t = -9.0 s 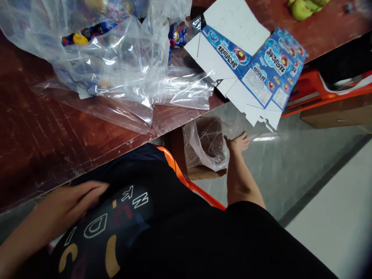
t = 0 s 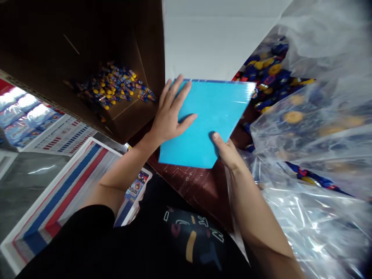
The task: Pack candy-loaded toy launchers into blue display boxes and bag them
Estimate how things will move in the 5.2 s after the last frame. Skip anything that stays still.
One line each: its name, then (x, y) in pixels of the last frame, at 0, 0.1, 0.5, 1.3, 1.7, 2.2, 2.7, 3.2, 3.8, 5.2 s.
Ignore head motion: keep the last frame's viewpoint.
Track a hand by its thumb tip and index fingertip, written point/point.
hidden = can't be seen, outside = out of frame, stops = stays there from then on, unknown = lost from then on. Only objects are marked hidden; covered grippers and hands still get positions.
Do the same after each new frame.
white display box with blue inner panel: (201, 112) (191, 126) (185, 129) (188, 130) (187, 129) (197, 130) (200, 122) (211, 124) (208, 124) (219, 112)
left hand: (195, 120)/(189, 90) (197, 112)/(187, 102) (186, 113)/(177, 114) (162, 138)/(152, 119) (220, 157)/(222, 147) (181, 122)/(177, 109) unknown
right hand: (212, 135)/(204, 130) (208, 134)/(206, 125) (187, 136)/(187, 125) (215, 157)/(221, 150) (216, 161)/(229, 155) (230, 142)/(228, 139) (210, 139)/(225, 121) (233, 148)/(243, 137) (209, 160)/(232, 147) (226, 156)/(223, 155)

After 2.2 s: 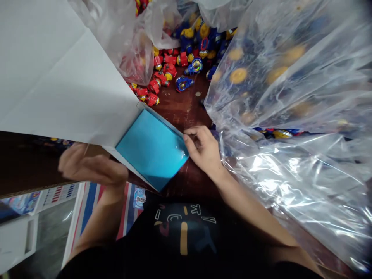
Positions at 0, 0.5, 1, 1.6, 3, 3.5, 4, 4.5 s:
white display box with blue inner panel: (146, 141) (135, 140) (153, 132) (151, 134) (163, 111) (150, 109) (159, 121) (157, 123)
right hand: (183, 137)/(183, 132) (156, 149)/(159, 126) (185, 144)/(188, 130) (179, 158)/(193, 136) (192, 147)/(192, 145) (193, 146)/(197, 145) (195, 146)/(197, 136) (190, 145)/(188, 137)

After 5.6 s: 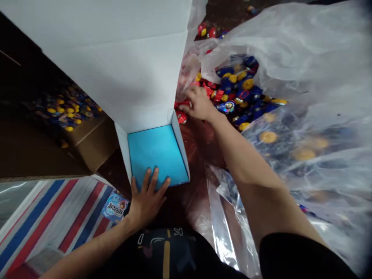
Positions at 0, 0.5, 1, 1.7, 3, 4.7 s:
white display box with blue inner panel: (154, 143) (170, 139) stops
red toy launcher: hidden hidden (218, 142) (175, 175) (163, 154) (151, 125)
blue candy tube with yellow cap: hidden hidden hidden (150, 177) (148, 166) hidden
left hand: (161, 194)/(168, 179) (139, 150)/(142, 139) unknown
right hand: (181, 107)/(180, 96) (197, 136)/(200, 134) (211, 149)/(217, 138) (167, 183)/(165, 174) (168, 167)/(157, 132) (200, 115)/(210, 112)

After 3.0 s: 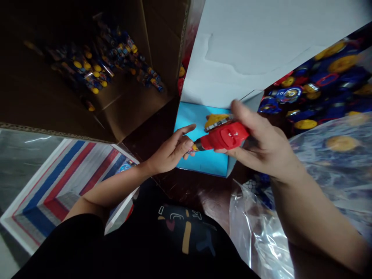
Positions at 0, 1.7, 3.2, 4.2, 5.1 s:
red toy launcher: (224, 136) (196, 98) stops
red toy launcher: hidden (262, 97) (226, 157) (201, 144) (266, 152)
blue candy tube with yellow cap: hidden hidden (192, 154) (191, 133) (189, 105)
right hand: (220, 153)/(238, 104) (250, 98)/(263, 95) (216, 169)/(221, 152) (203, 143)/(196, 137) (270, 159)/(265, 142)

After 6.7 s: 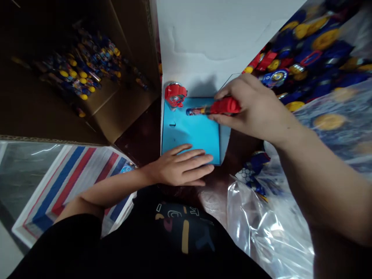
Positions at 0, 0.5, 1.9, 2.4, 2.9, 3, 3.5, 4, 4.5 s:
red toy launcher: (226, 106) (236, 172) (178, 116) stops
red toy launcher: hidden hidden hidden hidden (279, 113) (256, 139) (226, 177) (219, 176) (212, 161)
blue candy tube with yellow cap: (196, 112) (187, 169) hidden hidden hidden hidden hidden hidden hidden
blue candy tube with yellow cap: hidden hidden hidden hidden hidden hidden (163, 155) (176, 169) (187, 164)
left hand: (201, 183)/(211, 167) (199, 182)/(186, 182) (187, 160)/(193, 153) (129, 89)/(131, 82) (132, 98)/(134, 93) (134, 99)/(132, 91) (172, 159)/(169, 149) (180, 176)/(186, 174) (182, 169)/(191, 155)
right hand: (217, 118)/(221, 102) (209, 175)/(216, 164) (198, 111)/(190, 93) (228, 82)/(228, 82) (254, 119)/(266, 99) (236, 148)/(247, 127) (202, 180)/(203, 171) (202, 181)/(201, 172) (197, 171)/(201, 153)

